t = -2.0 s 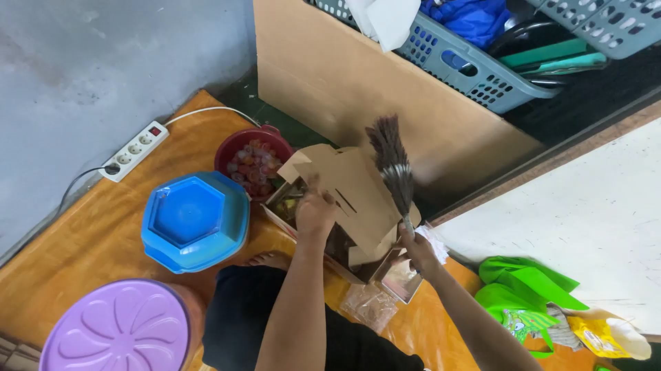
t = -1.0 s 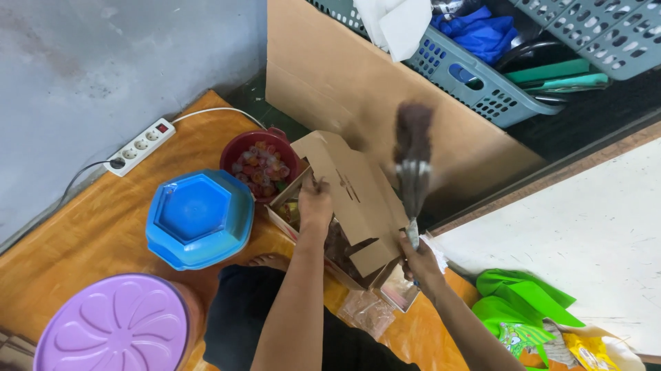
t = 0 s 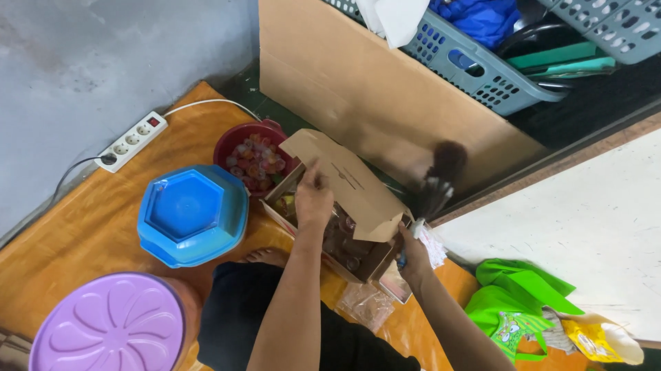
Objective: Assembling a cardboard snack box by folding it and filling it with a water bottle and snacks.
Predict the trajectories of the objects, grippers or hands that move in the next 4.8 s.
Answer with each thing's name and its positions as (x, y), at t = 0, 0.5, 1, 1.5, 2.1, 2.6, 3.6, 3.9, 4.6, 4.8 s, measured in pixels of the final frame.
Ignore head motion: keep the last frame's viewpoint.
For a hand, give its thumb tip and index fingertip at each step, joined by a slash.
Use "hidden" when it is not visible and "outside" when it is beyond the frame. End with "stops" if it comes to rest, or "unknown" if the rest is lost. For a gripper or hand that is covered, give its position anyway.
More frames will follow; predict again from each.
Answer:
brown foldable cardboard snack box: (349, 185) (374, 174) (402, 180) (343, 169) (350, 185) (344, 188) (324, 148) (307, 163) outside outside
feather duster with blue handle: (434, 196) (525, 182) (542, 164) (500, 128) (333, 194) (358, 194) (380, 224) (354, 278) (356, 239) (356, 239)
left hand: (322, 178)/(317, 161) (316, 174)/(320, 143) (328, 188)/(317, 183) (333, 177)/(323, 176) (310, 205)/(309, 200) (319, 196)/(317, 195) (315, 156)/(318, 153) (248, 192)/(243, 181) outside outside
right hand: (400, 223)/(400, 237) (457, 200)/(463, 213) (459, 188)/(467, 201) (443, 196)/(423, 201) (373, 248)/(382, 254) (381, 245)/(386, 255) (352, 265)/(354, 296) (374, 223)/(361, 237) (204, 178)/(198, 165) (95, 281)/(102, 252)

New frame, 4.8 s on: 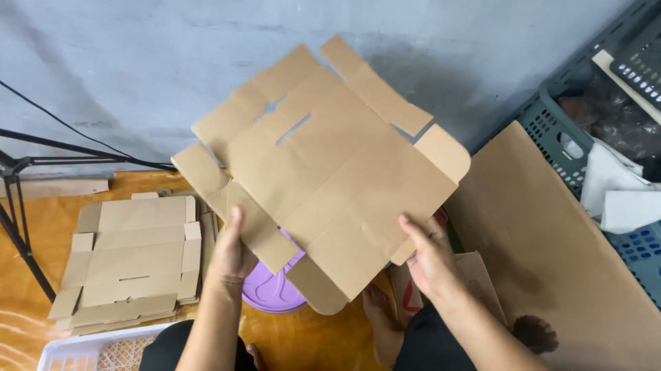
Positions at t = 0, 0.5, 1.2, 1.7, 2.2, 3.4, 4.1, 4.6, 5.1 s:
brown foldable cardboard snack box: (325, 175) (334, 219) (308, 244) (317, 259) (324, 259) (319, 273) (320, 285) (327, 291) (335, 290)
left hand: (236, 200)/(259, 188) (243, 215)/(243, 207) (213, 212)/(234, 189) (231, 212)/(242, 225) (240, 213)/(257, 217) (234, 213)/(244, 208) (261, 213)/(268, 210) (277, 225)/(277, 215) (293, 248)/(288, 242)
right hand: (401, 214)/(404, 205) (442, 159)/(405, 167) (373, 169)/(365, 157) (391, 198)/(378, 209) (399, 202)/(381, 205) (390, 182)/(361, 185) (357, 241)/(360, 228) (357, 237)/(359, 229) (344, 234)/(340, 215)

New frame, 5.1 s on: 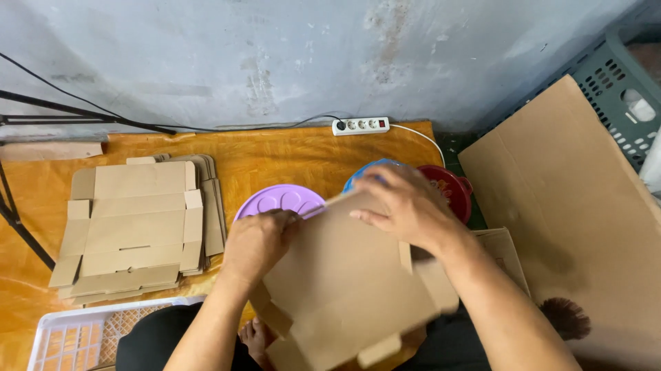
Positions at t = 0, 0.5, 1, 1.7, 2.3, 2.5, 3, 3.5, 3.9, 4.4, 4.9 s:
brown foldable cardboard snack box: (346, 278) (289, 118) (317, 118) (323, 170) (321, 167) (317, 167) (310, 172) (318, 176) (320, 190) (322, 197) (299, 204)
left hand: (297, 228)/(291, 220) (285, 201)/(262, 183) (185, 167)/(216, 136) (222, 184)/(242, 165) (224, 177)/(229, 160) (227, 174)/(233, 157) (202, 177)/(226, 165) (229, 178)/(238, 177) (230, 176)/(238, 165) (225, 172)/(245, 167) (214, 179)/(226, 172)
right hand: (357, 213)/(353, 190) (331, 224)/(371, 166) (389, 169)/(399, 127) (428, 156)/(396, 160) (411, 155)/(414, 130) (408, 159)/(397, 142) (405, 160)/(396, 148) (404, 160)/(399, 136) (410, 158)/(403, 138) (409, 157)/(398, 143) (380, 174)/(374, 165)

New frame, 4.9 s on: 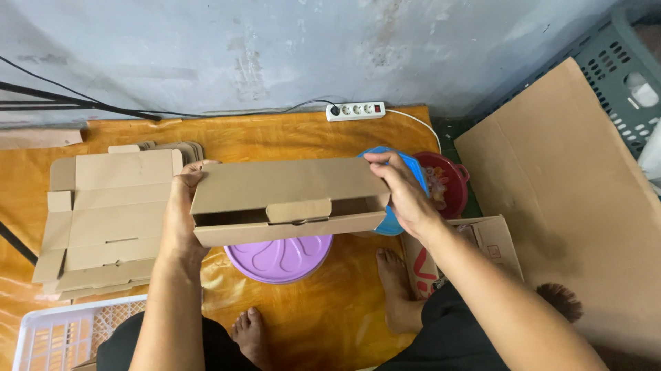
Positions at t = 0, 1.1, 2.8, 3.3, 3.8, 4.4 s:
brown foldable cardboard snack box: (291, 198) (282, 216) hidden hidden (261, 218) (261, 218)
sealed Vit water cup: hidden hidden hidden hidden (504, 276) (466, 177)
left hand: (198, 173)/(212, 165) (220, 184)/(216, 191) unknown
right hand: (376, 165)/(370, 156) (331, 179)/(344, 175) (465, 287)/(468, 292) (470, 305)/(473, 307) (516, 282)/(512, 265) (475, 195)/(444, 188)

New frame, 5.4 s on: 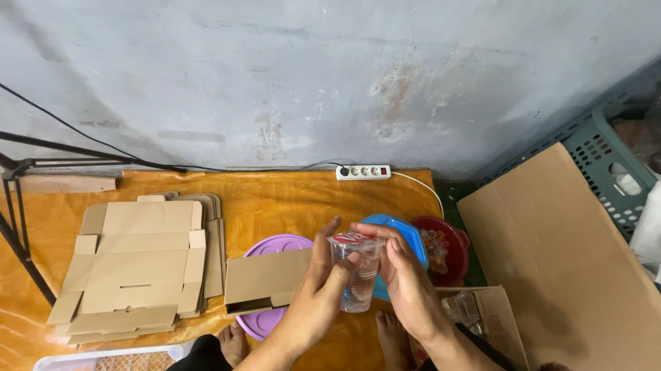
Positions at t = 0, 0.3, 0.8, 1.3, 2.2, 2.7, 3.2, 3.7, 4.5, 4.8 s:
left hand: (351, 255)/(341, 221) (347, 250)/(345, 218) (351, 249)/(346, 222) (349, 252)/(356, 234) (361, 254)/(350, 221) (363, 260)/(357, 228) (353, 253)/(361, 237) (354, 248)/(358, 230) stops
right hand: (393, 238)/(357, 228) (382, 240)/(353, 234) (382, 250)/(362, 228) (377, 254)/(357, 240) (391, 236)/(359, 224) (379, 239)/(358, 228) (380, 242)/(360, 232) (374, 246)/(357, 233) stops

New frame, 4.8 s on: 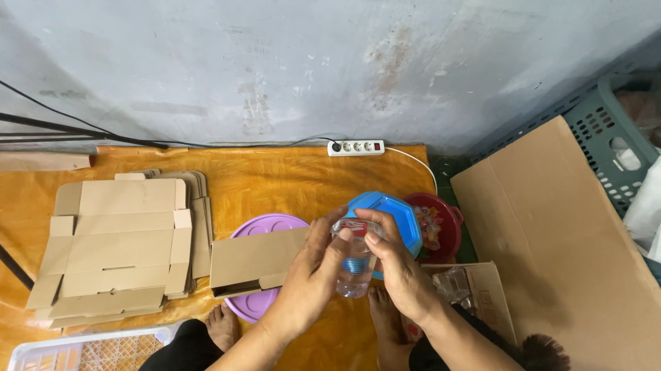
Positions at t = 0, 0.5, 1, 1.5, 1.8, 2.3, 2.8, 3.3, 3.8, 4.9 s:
sealed Vit water cup: (355, 256) (360, 243) (363, 248) (360, 247) (362, 244) (362, 241) (357, 234) (360, 241) (358, 248) (350, 250)
left hand: (345, 233)/(350, 209) (353, 260)/(348, 202) (351, 262)/(356, 217) (352, 263)/(350, 216) (359, 267)/(352, 215) (350, 259)/(344, 210) (350, 245)/(345, 207) (354, 243)/(360, 216) (352, 240)/(361, 221) (342, 228)/(354, 207)
right hand: (371, 233)/(352, 214) (375, 260)/(362, 210) (376, 266)/(364, 211) (371, 267)/(361, 209) (368, 264)/(366, 210) (369, 259)/(368, 212) (378, 241)/(382, 220) (375, 241)/(380, 218) (377, 239)/(374, 223) (374, 234)/(369, 220)

